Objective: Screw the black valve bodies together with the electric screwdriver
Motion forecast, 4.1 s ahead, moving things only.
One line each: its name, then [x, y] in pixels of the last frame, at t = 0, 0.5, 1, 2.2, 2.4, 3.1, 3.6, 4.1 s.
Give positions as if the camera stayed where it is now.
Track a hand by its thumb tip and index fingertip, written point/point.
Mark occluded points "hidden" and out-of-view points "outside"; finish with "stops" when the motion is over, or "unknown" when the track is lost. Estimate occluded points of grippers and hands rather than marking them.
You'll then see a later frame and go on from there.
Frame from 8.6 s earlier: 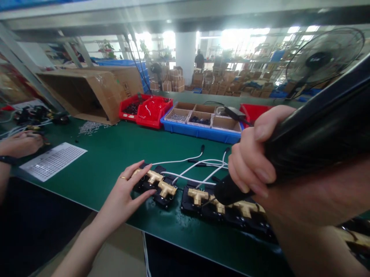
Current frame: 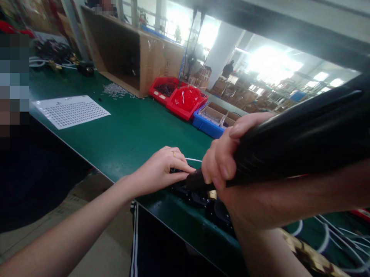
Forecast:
left hand: [191, 176]/[191, 182] [200, 178]/[192, 186] [198, 179]/[189, 187] [188, 179]/[192, 172] [189, 178]/[193, 169] [186, 171]/[190, 170] [187, 172]/[191, 173] [178, 178]/[184, 178]

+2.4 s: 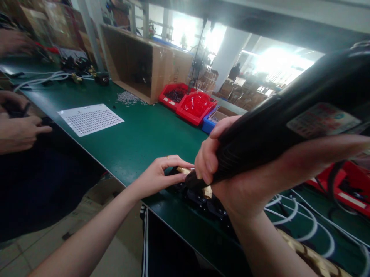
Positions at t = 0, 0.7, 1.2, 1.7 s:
black electric screwdriver: [277, 127] [268, 129] hidden hidden
left hand: [190, 177]/[195, 169] [187, 170]/[192, 170] [188, 171]/[193, 172] [180, 176]/[187, 178]

